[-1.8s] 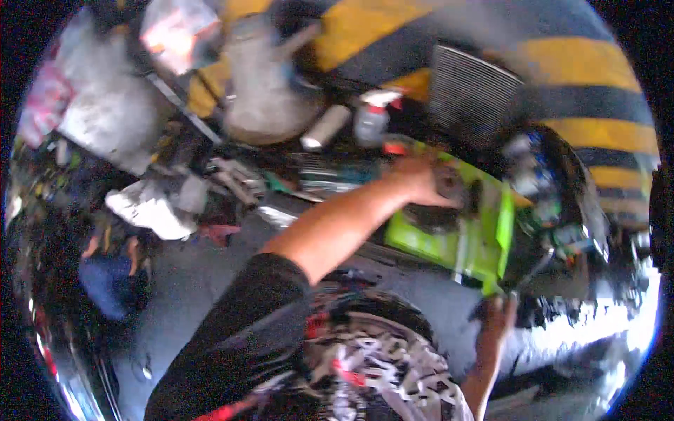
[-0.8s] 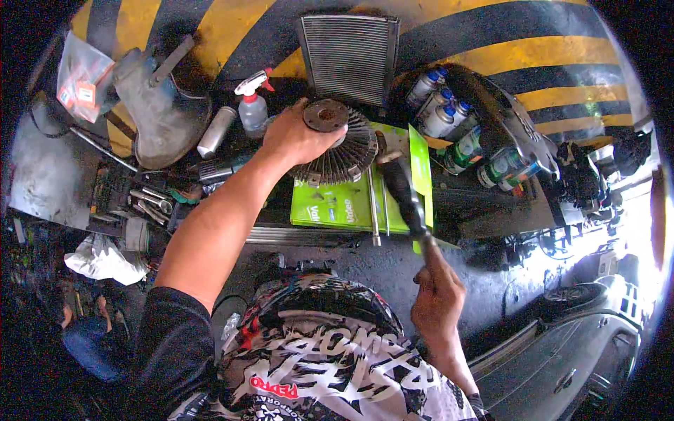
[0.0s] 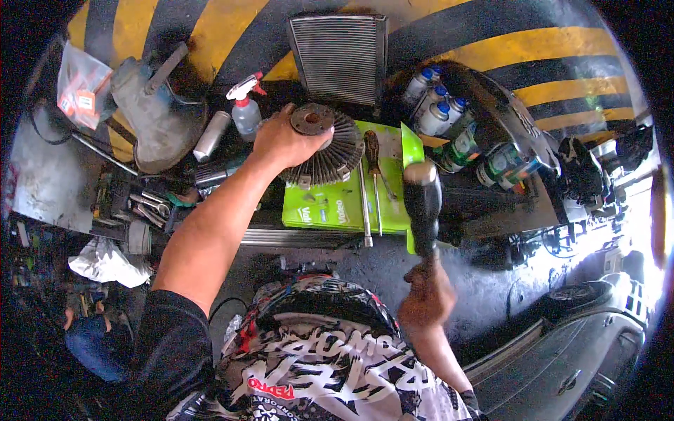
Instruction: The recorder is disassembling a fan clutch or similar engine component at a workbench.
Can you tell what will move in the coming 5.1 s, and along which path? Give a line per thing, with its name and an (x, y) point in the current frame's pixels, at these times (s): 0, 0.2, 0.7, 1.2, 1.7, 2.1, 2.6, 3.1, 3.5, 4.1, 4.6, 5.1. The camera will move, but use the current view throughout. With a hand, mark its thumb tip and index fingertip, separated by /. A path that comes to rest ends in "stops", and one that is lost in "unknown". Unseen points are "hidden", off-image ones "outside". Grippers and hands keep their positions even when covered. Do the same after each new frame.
finned fan clutch body with hub: (323, 144) (327, 143) (320, 142) (324, 139) (317, 142) (318, 143) (329, 141) (294, 157) (320, 163) (321, 164) (316, 158) (323, 161)
black impact screwdriver with steel cap: (423, 207) (380, 203) (424, 196) (364, 211) (394, 181) (400, 185) (373, 202) (424, 219) (394, 185) (364, 162) (455, 217) (426, 191)
left hand: (329, 131)/(311, 116) (333, 127)/(314, 109) (327, 129)/(311, 112) (333, 122)/(309, 105) (324, 129)/(308, 111) (324, 130)/(311, 112) (328, 120)/(309, 103) (299, 145)/(282, 128) (325, 161)/(319, 120) (327, 170)/(338, 135) (326, 153)/(329, 128) (332, 154)/(331, 129)
right hand: (416, 270)/(416, 238) (411, 269)/(405, 236) (414, 265)/(419, 234) (402, 268)/(394, 238) (413, 257)/(416, 223) (416, 266)/(416, 231) (396, 276)/(393, 241) (402, 261)/(407, 254) (363, 232)/(377, 237) (372, 203)/(380, 208) (395, 212)/(394, 214) (363, 186)/(368, 185)

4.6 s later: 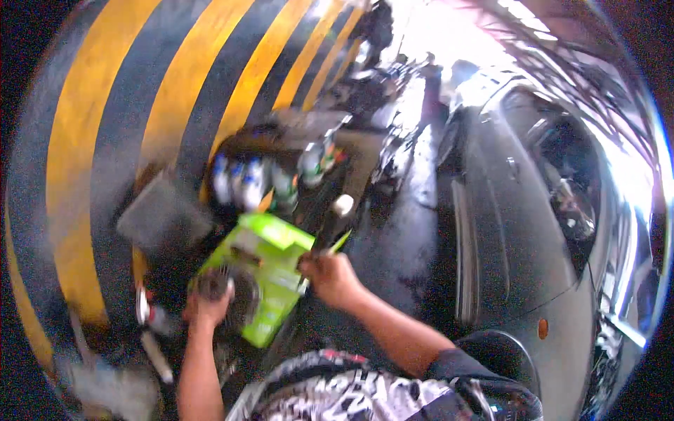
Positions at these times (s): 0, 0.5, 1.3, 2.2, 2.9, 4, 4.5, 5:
black impact screwdriver with steel cap: (332, 226) (304, 236) (294, 230) (267, 286) (389, 197) (439, 194) (414, 193) (329, 253)
long steel socket wrench: hidden hidden hidden hidden (337, 210) (385, 205) (379, 211) (363, 205)
right hand: (304, 265)/(304, 266) (274, 276)/(274, 272) (270, 274)/(271, 270) (306, 297)/(311, 289) (379, 235)/(375, 244) (420, 225)/(418, 233) (403, 220)/(399, 232) (303, 284)/(297, 284)

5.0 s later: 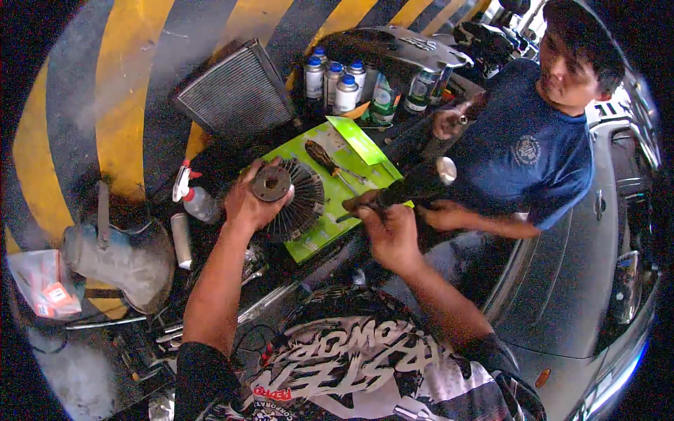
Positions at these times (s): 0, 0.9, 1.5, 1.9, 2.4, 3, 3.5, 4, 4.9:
finned fan clutch body with hub: (286, 198) (292, 192) (291, 195) (290, 184) (288, 188) (291, 189) (289, 191) (291, 181) (292, 184)
black impact screwdriver with steel cap: (411, 186) (395, 147) (390, 140) (406, 157) (417, 148) (415, 146) (411, 141) (408, 159) (426, 139)
long steel socket wrench: (464, 149) (425, 100) stops
left hand: (290, 191)/(276, 158) (296, 188)/(279, 154) (297, 193)/(275, 157) (292, 179)/(275, 144) (293, 182)/(275, 151) (298, 183)/(278, 153) (293, 186)/(263, 160) (294, 177)/(276, 148) (298, 178)/(280, 146)
right hand: (370, 210)/(363, 209) (346, 188)/(346, 175) (350, 194)/(347, 167) (359, 195)/(350, 175) (357, 187)/(355, 166) (358, 188)/(357, 167) (352, 186)/(354, 163) (363, 201)/(360, 183) (365, 180)/(363, 155)

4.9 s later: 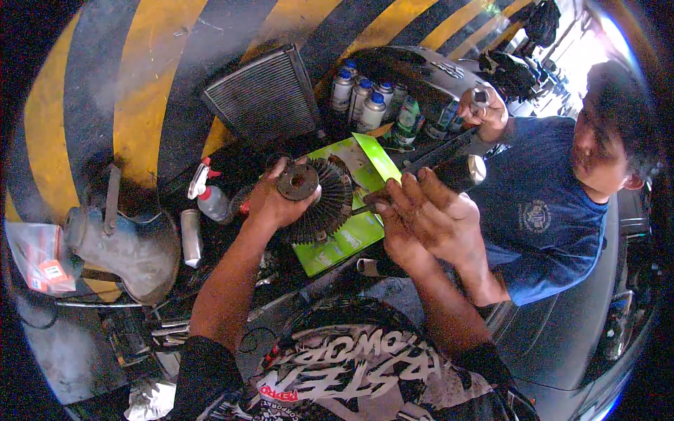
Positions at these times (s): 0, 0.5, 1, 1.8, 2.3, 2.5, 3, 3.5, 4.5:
finned fan clutch body with hub: (312, 198) (308, 202) (305, 202) (303, 204) (303, 205) (295, 209) (301, 213) stops
black impact screwdriver with steel cap: (450, 177) (441, 174) (465, 191) (447, 180) (430, 192) (476, 178) (461, 157) (450, 159) (451, 159)
left hand: (318, 193)/(304, 158) (314, 198)/(300, 165) (312, 196)/(296, 170) unknown
right hand: (386, 207)/(389, 184) (376, 213)/(379, 191) (397, 216)/(400, 197) (380, 214)/(384, 193) (395, 220)/(389, 195) (410, 205)/(412, 178) (389, 204)/(398, 180) (367, 206)/(377, 177) (379, 204)/(385, 178)

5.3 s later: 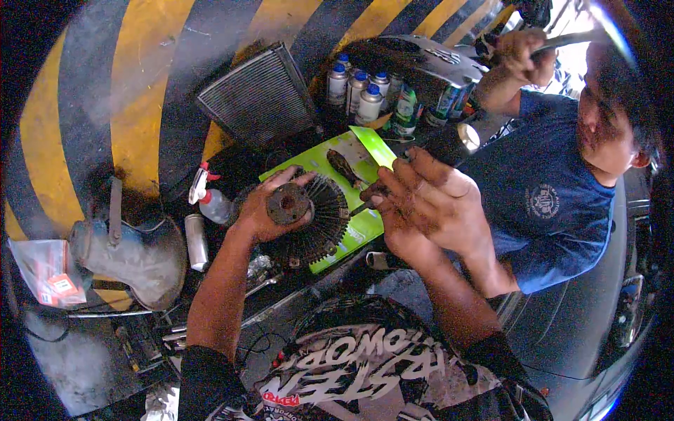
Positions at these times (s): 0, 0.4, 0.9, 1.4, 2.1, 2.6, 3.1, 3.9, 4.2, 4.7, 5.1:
finned fan clutch body with hub: (303, 217) (304, 217) (301, 205) (312, 186) (323, 184) (324, 185) (321, 186) (324, 185) (322, 188) (317, 192) (313, 199)
black impact screwdriver with steel cap: (444, 148) (436, 160) (463, 125) (480, 130) (449, 135) (444, 139) (446, 145) (438, 139) (430, 150) (424, 146) (443, 118)
left hand: (310, 218)/(312, 173) (309, 224)/(313, 180) (304, 195)/(305, 176) (317, 164)/(307, 163) (328, 165)/(313, 156) (333, 171)/(318, 163) (327, 172)/(313, 164) (333, 173)/(312, 158) (327, 175)/(305, 162) (321, 186)/(297, 163) (320, 196)/(302, 162)
right hand: (377, 200)/(380, 174) (380, 207)/(375, 179) (405, 178)/(399, 152) (402, 187)/(401, 155) (387, 189)/(382, 163) (373, 201)/(375, 175) (378, 200)/(370, 178) (406, 179)/(384, 166) (403, 175)/(382, 167) (415, 165)/(389, 165) (421, 187)/(420, 176)

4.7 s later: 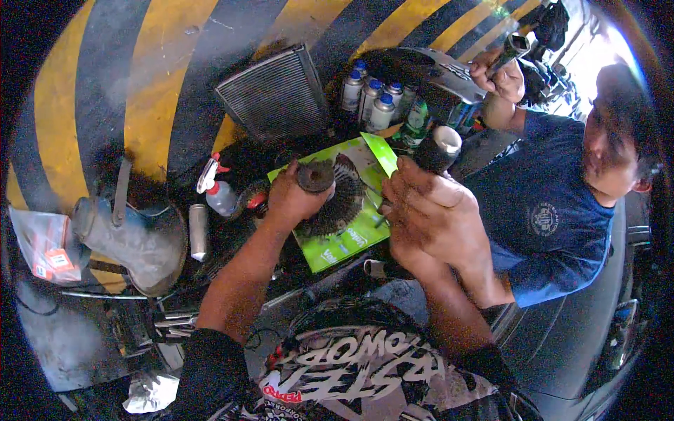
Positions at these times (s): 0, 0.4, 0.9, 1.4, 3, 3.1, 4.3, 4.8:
finned fan clutch body with hub: (324, 194) (321, 200) (316, 198) (303, 182) (234, 244) (231, 249) (200, 238) (212, 235)
black impact screwdriver with steel cap: (434, 158) (454, 132) (405, 134) (372, 165) stops
left hand: (330, 188)/(308, 163) (328, 197)/(313, 163) (323, 190)/(310, 164) (297, 157)/(299, 146) (156, 264)/(199, 242) (153, 270)/(199, 247) (148, 238)/(169, 241) (155, 230)/(169, 230)
right hand: (425, 175)/(400, 173) (427, 198)/(427, 187) (421, 200)/(430, 191) (410, 236)/(417, 221) (288, 202)/(290, 201) (277, 208)/(280, 208) (231, 221)/(241, 226) (237, 232)/(248, 231)

